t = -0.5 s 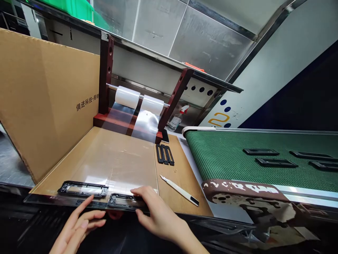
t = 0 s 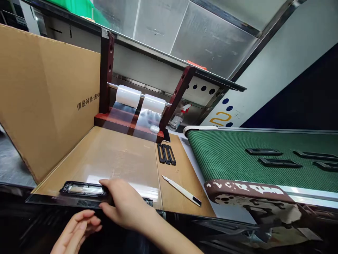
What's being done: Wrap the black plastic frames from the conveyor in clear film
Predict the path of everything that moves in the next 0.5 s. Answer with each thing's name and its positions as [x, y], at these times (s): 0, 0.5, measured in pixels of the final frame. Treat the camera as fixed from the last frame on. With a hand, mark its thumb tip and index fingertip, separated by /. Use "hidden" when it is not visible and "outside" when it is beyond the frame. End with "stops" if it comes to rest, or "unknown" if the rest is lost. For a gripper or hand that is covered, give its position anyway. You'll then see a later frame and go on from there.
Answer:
right hand: [102, 205]/[100, 181] [95, 204]/[98, 178]

